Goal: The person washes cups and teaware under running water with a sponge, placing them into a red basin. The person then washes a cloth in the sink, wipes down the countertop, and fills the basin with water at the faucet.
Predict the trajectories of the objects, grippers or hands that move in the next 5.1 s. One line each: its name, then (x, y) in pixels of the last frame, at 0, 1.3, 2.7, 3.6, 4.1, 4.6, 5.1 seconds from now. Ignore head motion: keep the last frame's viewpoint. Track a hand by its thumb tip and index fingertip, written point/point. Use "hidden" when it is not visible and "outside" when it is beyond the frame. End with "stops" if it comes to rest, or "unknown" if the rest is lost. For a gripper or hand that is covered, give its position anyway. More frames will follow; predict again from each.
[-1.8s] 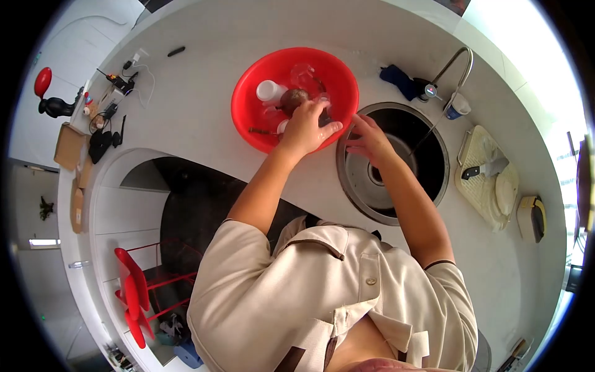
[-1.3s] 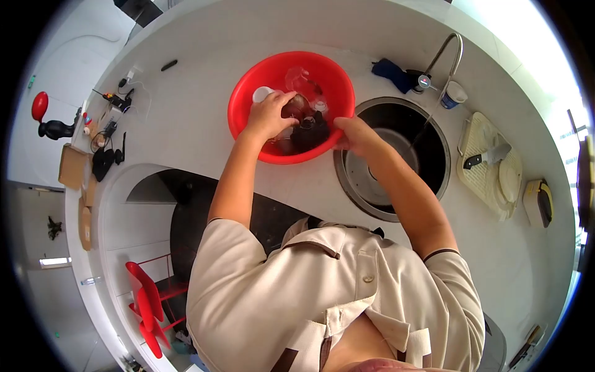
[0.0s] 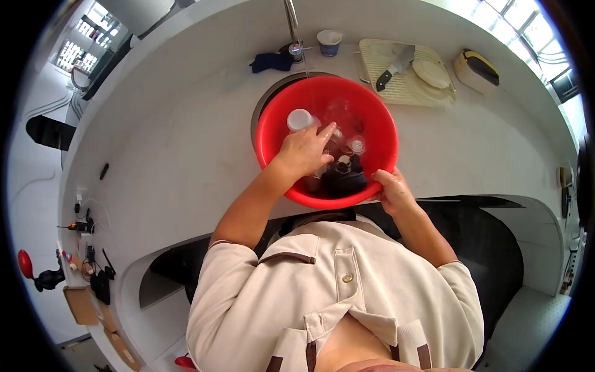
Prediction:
red plastic basin: (326, 141) (330, 147) (316, 147) (314, 149) (313, 150) (327, 152) (325, 146)
left hand: (328, 158)/(332, 124) (273, 163)/(270, 146) stops

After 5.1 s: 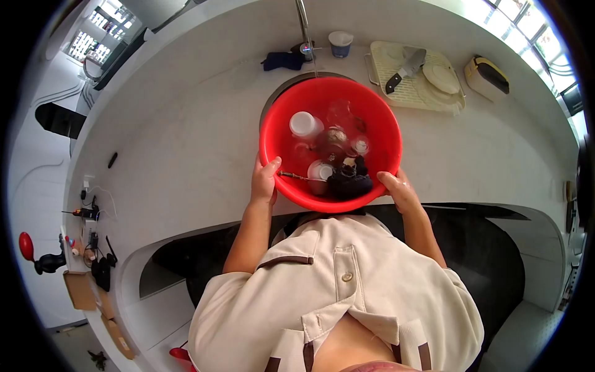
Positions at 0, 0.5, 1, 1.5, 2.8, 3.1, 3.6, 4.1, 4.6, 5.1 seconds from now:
left hand: (277, 157)/(275, 142) (276, 157)/(274, 143) (276, 157)/(275, 143) (279, 161)/(281, 152) (281, 164)/(284, 158) (280, 162)/(282, 156) (280, 161)/(286, 158) (281, 170)/(284, 160) (283, 172)/(283, 158) (282, 170)/(283, 155)
right hand: (382, 173)/(377, 166) (381, 173)/(376, 166) (381, 173)/(376, 167) (381, 174)/(376, 165) (384, 170)/(385, 155) (385, 175)/(381, 161) (384, 171)/(379, 160) (381, 87)/(383, 75) (318, 55)/(320, 53) (321, 52)/(324, 51)

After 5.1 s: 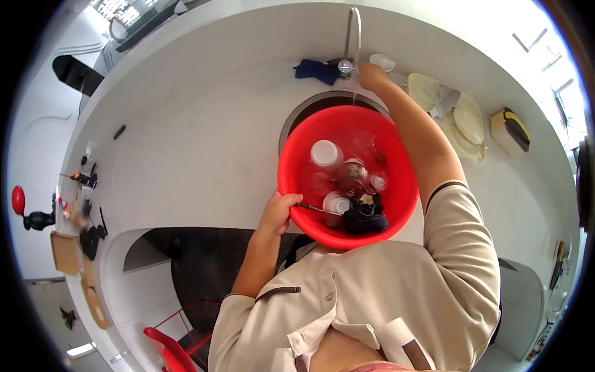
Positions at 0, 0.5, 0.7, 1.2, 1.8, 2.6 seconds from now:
red plastic basin: (348, 177) (340, 179) (339, 181) (339, 182) (335, 186) (347, 177)

